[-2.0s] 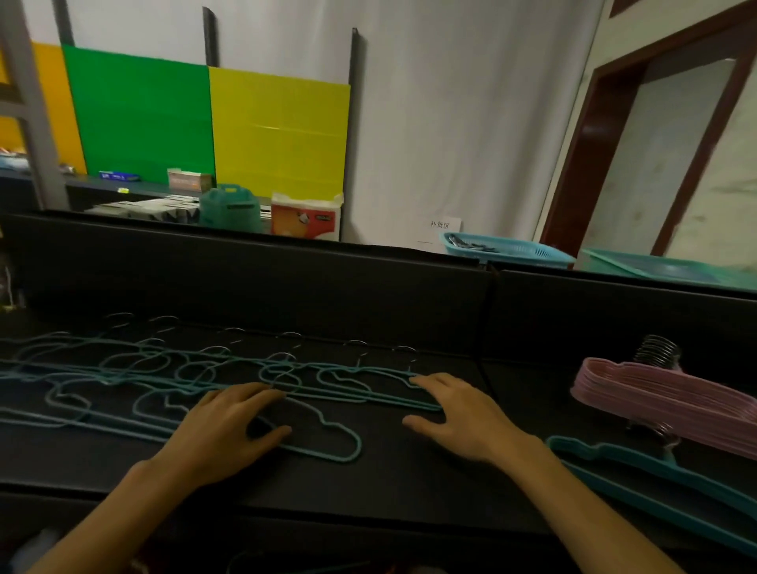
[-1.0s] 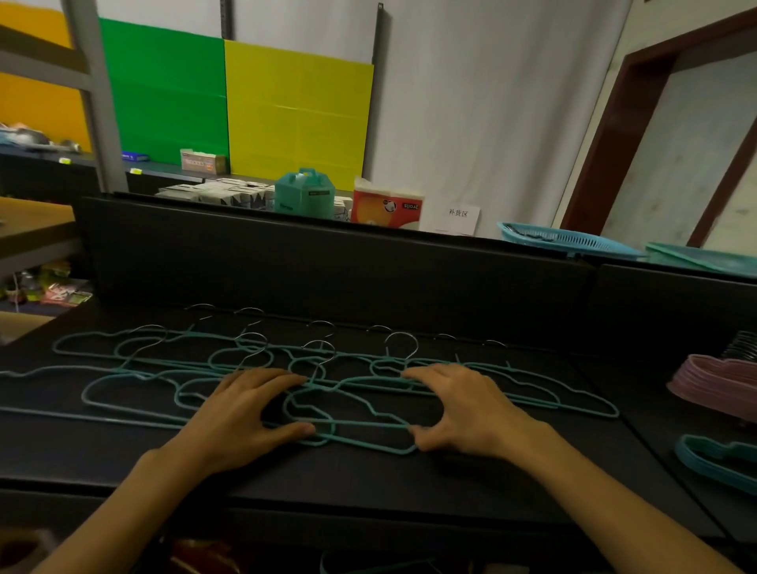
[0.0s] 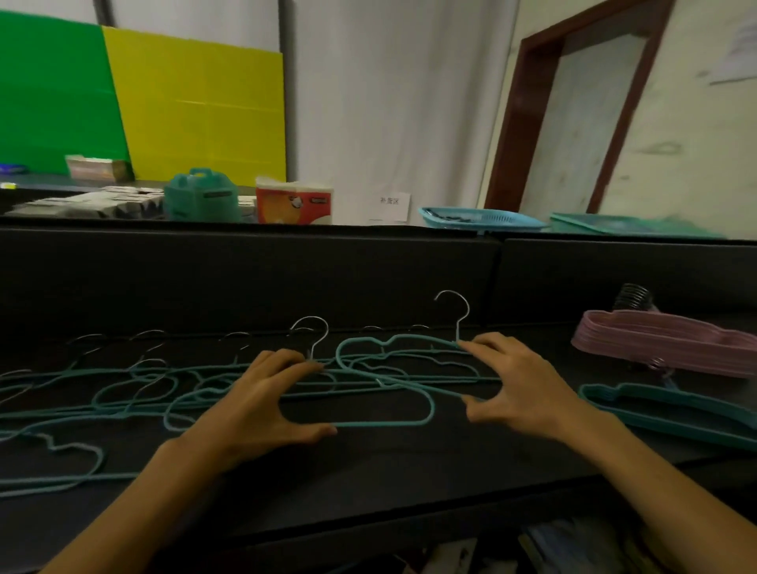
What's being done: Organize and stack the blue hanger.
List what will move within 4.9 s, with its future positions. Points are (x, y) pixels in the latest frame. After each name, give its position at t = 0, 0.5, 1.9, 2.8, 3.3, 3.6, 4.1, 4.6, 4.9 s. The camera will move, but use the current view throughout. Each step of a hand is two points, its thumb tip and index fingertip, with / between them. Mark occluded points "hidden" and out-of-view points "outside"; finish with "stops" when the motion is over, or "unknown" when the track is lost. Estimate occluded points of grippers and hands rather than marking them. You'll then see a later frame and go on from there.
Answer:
teal hanger: (450, 372) (696, 387) outside (726, 412) (722, 409) hidden hidden hidden hidden
teal hanger: (302, 400) (550, 384) (735, 412) hidden hidden hidden hidden hidden hidden
stack of teal hangers: (671, 413) (671, 413) (671, 413) (671, 413) (648, 414) stops
left hand: (331, 436)/(330, 356) (572, 423)/(539, 355) outside/(706, 380) (714, 430)/(634, 363) (707, 429)/(639, 385) (652, 428)/(628, 385) (654, 430)/(625, 390) (674, 435)/(630, 386) (683, 432)/(631, 383)
right hand: (456, 404)/(452, 333) (694, 418)/(684, 349) outside (725, 431)/(695, 376) (739, 437)/(702, 381) outside/(736, 404) outside/(743, 403) outside/(747, 404) outside/(746, 408)

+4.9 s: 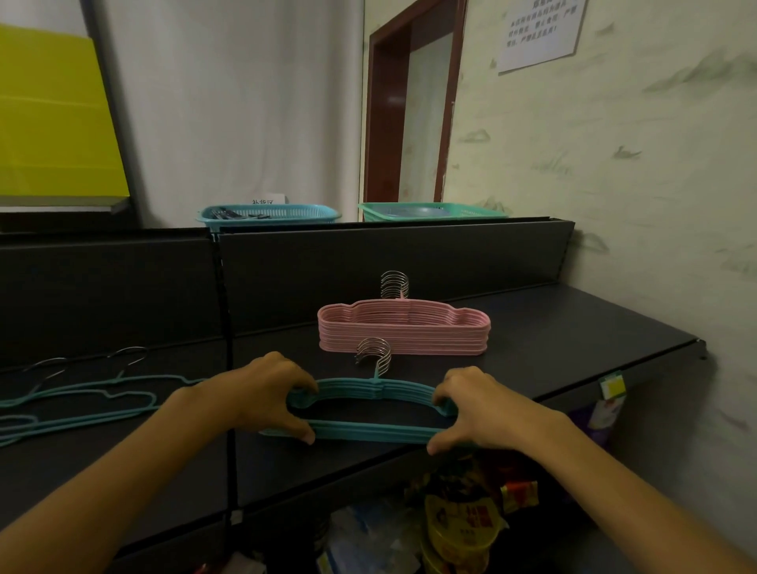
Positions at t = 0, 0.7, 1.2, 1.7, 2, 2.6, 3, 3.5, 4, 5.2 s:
teal hanger: hidden hidden hidden hidden outside outside outside outside outside (426, 331)
teal hanger: hidden hidden hidden hidden outside outside outside outside outside (299, 390)
left hand: (321, 440)/(324, 384) (315, 434)/(322, 393) (315, 436)/(322, 394) (136, 456)/(164, 392) outside outside outside outside outside (327, 421)/(306, 367)
right hand: (421, 445)/(426, 393) (425, 447)/(427, 398) (425, 447)/(423, 399) (233, 418)/(246, 349) outside/(5, 394) outside outside outside outside (425, 370)/(432, 292)

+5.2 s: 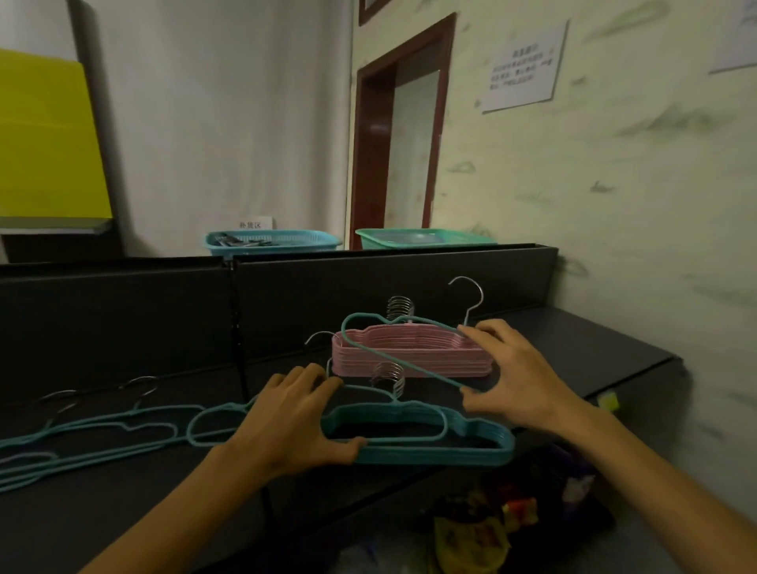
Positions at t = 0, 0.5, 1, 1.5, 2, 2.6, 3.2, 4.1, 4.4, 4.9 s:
teal hanger: (455, 357) (502, 368) (505, 374) (448, 419) (403, 423) hidden hidden hidden hidden hidden
teal hanger: (319, 417) (377, 427) (390, 426) hidden hidden hidden hidden hidden hidden hidden
left hand: (364, 445)/(335, 393) (432, 446)/(403, 385) (446, 445)/(414, 387) (371, 453)/(350, 379) (357, 457)/(352, 391) (355, 460)/(349, 412) (346, 460)/(348, 413) (72, 483)/(102, 427) outside outside
right hand: (457, 394)/(455, 320) (504, 398)/(499, 333) (507, 404)/(505, 341) (457, 450)/(442, 378) (410, 449)/(397, 386) (450, 463)/(445, 408) (452, 464)/(444, 410) (183, 449)/(189, 384) (106, 457)/(138, 396) (105, 458)/(139, 396)

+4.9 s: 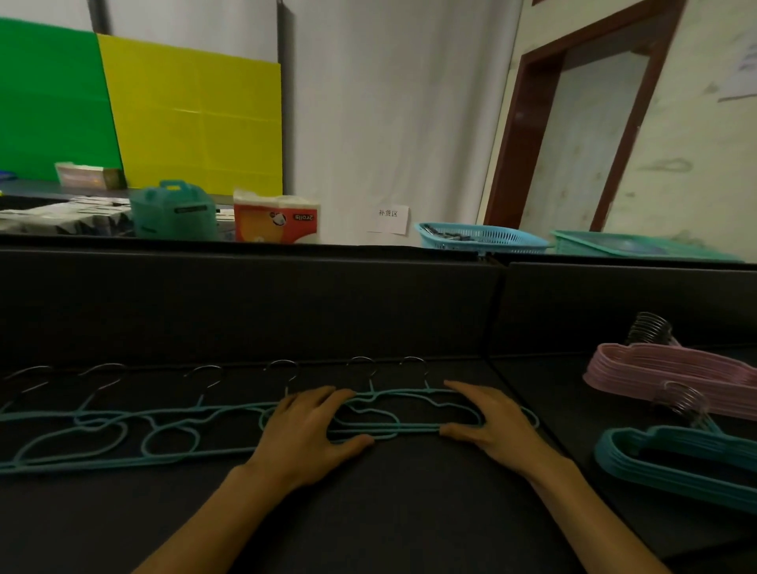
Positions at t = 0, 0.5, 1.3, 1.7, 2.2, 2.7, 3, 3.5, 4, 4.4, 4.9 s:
teal hanger: (428, 412) (454, 403) (576, 375) outside outside outside outside outside (738, 461) hidden hidden
teal hanger: (369, 412) (367, 414) (449, 408) (628, 442) outside outside outside hidden hidden hidden hidden
stack of teal hangers: (692, 464) (692, 464) (692, 464) (692, 464) (692, 464) (692, 464) (692, 464) (692, 464) (692, 464) (707, 468) (700, 466)
left hand: (369, 439)/(355, 384) (378, 433)/(355, 368) (449, 436)/(425, 377) (630, 471)/(586, 405) outside/(721, 430) outside/(717, 434) outside/(713, 432) outside/(680, 394) outside/(692, 414) (725, 495)/(670, 428) (700, 489)/(664, 430)
right hand: (441, 428)/(444, 376) (452, 416)/(467, 370) (579, 396)/(605, 349) outside outside outside outside outside outside/(755, 426) outside outside

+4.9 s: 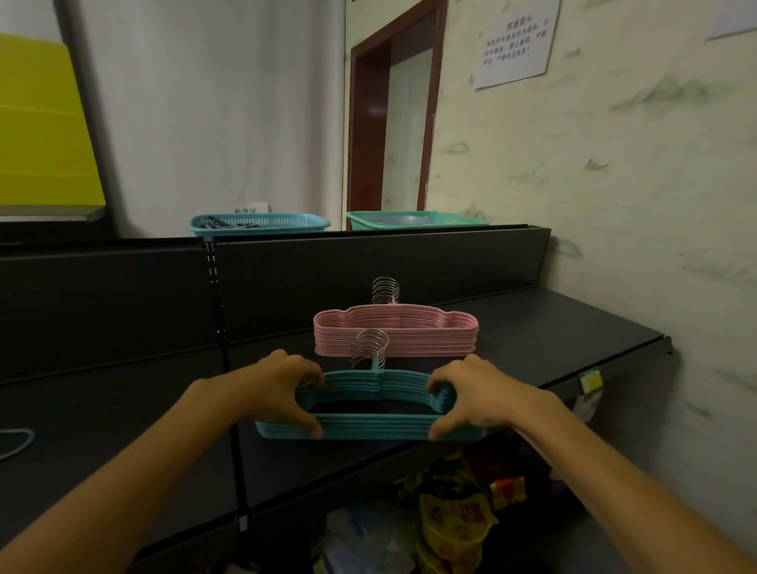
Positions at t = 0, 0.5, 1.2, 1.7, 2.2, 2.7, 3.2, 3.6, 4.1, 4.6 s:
left hand: (325, 430)/(328, 382) (322, 429)/(321, 386) (323, 431)/(321, 383) (348, 398)/(327, 391) (328, 388)/(326, 393) (329, 380)/(350, 373) (333, 379)/(358, 353) (336, 376)/(352, 363) (330, 380)/(345, 363) (332, 418)/(344, 369)
right hand: (424, 434)/(422, 383) (420, 432)/(423, 386) (417, 431)/(421, 386) (412, 423)/(419, 375) (406, 416)/(422, 388) (419, 385)/(397, 367) (415, 384)/(398, 364) (412, 382)/(395, 365) (420, 390)/(403, 365) (413, 423)/(403, 376)

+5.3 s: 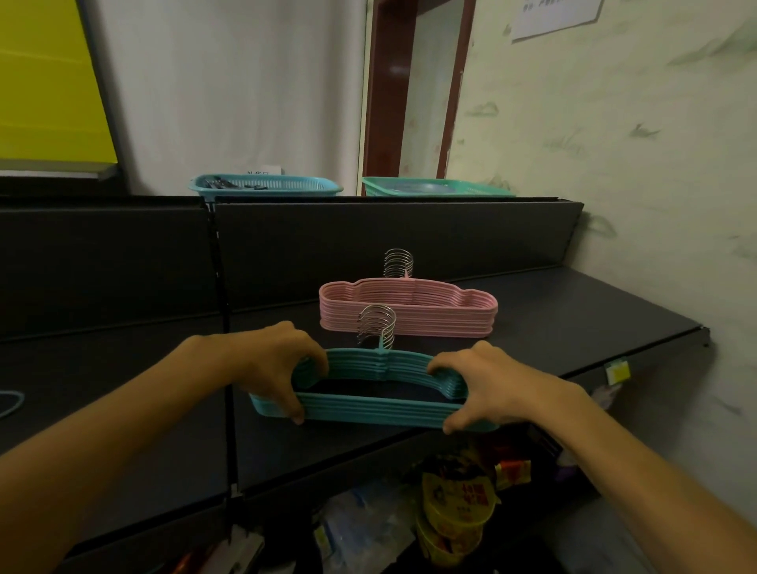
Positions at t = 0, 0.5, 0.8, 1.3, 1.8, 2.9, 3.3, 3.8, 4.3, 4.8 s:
teal hanger: hidden hidden hidden outside outside (75, 402) (95, 398) (145, 393) (284, 346) (461, 317)
teal hanger: hidden hidden hidden hidden outside outside outside outside outside (272, 391)
left hand: (306, 418)/(331, 373) (301, 419)/(333, 378) (300, 419)/(331, 378) (319, 417)/(339, 349) outside/(7, 377) outside outside outside outside (323, 413)/(305, 351)
right hand: (439, 425)/(421, 359) (444, 433)/(421, 363) (443, 430)/(421, 363) (414, 429)/(397, 342) (125, 407)/(154, 322) outside outside outside (98, 401)/(182, 332) (429, 345)/(460, 298)

